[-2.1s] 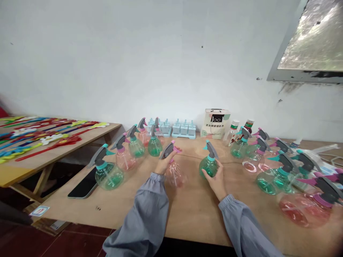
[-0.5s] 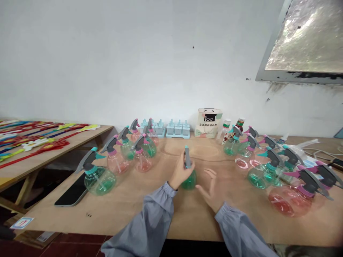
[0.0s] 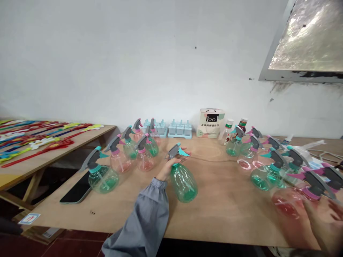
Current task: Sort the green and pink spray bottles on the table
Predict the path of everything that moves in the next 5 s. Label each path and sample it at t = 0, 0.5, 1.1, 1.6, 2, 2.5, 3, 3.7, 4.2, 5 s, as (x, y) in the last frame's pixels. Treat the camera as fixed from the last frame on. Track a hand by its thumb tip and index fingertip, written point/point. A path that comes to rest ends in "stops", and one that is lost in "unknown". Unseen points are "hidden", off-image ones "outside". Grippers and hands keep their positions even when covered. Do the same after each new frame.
green spray bottle, teal trigger: (183, 176) (183, 177) (185, 177) (185, 182) (186, 176) (138, 177) (133, 173) stops
pink spray bottle: hidden hidden (212, 159) (212, 159) (212, 159) (212, 159) (212, 160) (199, 168) (189, 172) (187, 176)
green spray bottle, teal trigger: (266, 174) (266, 174) (266, 174) (266, 174) (266, 174) (266, 174) (266, 174) (266, 174) (265, 171) (224, 165)
left hand: (181, 160)/(185, 149) (183, 159)/(186, 152) (184, 156)/(184, 155) (183, 161)/(186, 158) (180, 156)/(180, 155) (144, 163)/(140, 164) (137, 157)/(124, 152) (208, 164)/(196, 149) (186, 155)/(187, 147) (185, 155)/(184, 155)

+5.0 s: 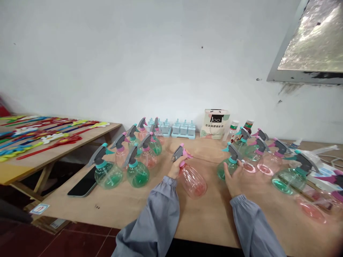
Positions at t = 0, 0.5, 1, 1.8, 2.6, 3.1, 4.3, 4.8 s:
pink spray bottle: (191, 176) (188, 177) (183, 168) (175, 137) (178, 131) stops
green spray bottle, teal trigger: (228, 166) (228, 166) (227, 166) (226, 166) (197, 163) (188, 168) (190, 171) (176, 157)
left hand: (188, 155)/(187, 154) (184, 155)/(185, 157) (188, 155)/(189, 155) (180, 141)/(173, 136) (204, 157)/(195, 145) (184, 151)/(186, 152) (189, 154)/(189, 155) (181, 146)/(179, 146)
right hand: (225, 164)/(236, 159) (225, 164)/(235, 159) (225, 165)/(236, 160) (222, 166)/(232, 159) (193, 173)/(200, 159) unknown

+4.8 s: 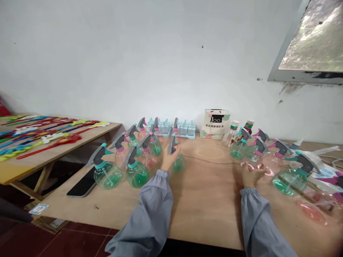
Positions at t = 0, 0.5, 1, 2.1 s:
green spray bottle, teal trigger: (176, 158) (175, 151) (174, 144) (174, 144)
pink spray bottle: (254, 159) (232, 157) (203, 161) (190, 174)
green spray bottle, teal trigger: (239, 146) (239, 146) (239, 146) (235, 152)
right hand: (245, 162)/(263, 162) (225, 162)/(239, 159) (196, 171)/(207, 160) (227, 156)/(243, 156)

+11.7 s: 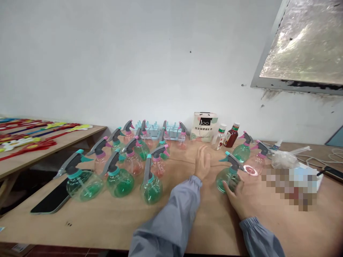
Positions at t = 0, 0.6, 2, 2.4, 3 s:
green spray bottle, teal trigger: (228, 176) (193, 183) (195, 199) (194, 198) (188, 163)
pink spray bottle: (256, 161) (256, 161) hidden (252, 164) (242, 169)
left hand: (207, 154)/(207, 146) (200, 173)/(193, 157) (195, 173)/(197, 171) (197, 175)/(199, 171) (195, 155)/(192, 151)
right hand: (224, 183)/(235, 174) (203, 193)/(210, 176) unknown

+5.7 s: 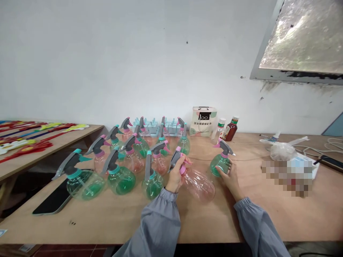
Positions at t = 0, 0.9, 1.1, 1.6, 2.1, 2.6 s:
pink spray bottle: (195, 180) (185, 170) (185, 170) (182, 162) (183, 157) (184, 157)
green spray bottle, pink trigger: (220, 162) (220, 169) (220, 171) (219, 172) (217, 173) (204, 179)
left hand: (186, 155)/(186, 162) (194, 154)/(191, 154) (195, 155)/(187, 150) (187, 166)/(181, 156) (190, 165)/(179, 151) (191, 165)/(182, 152)

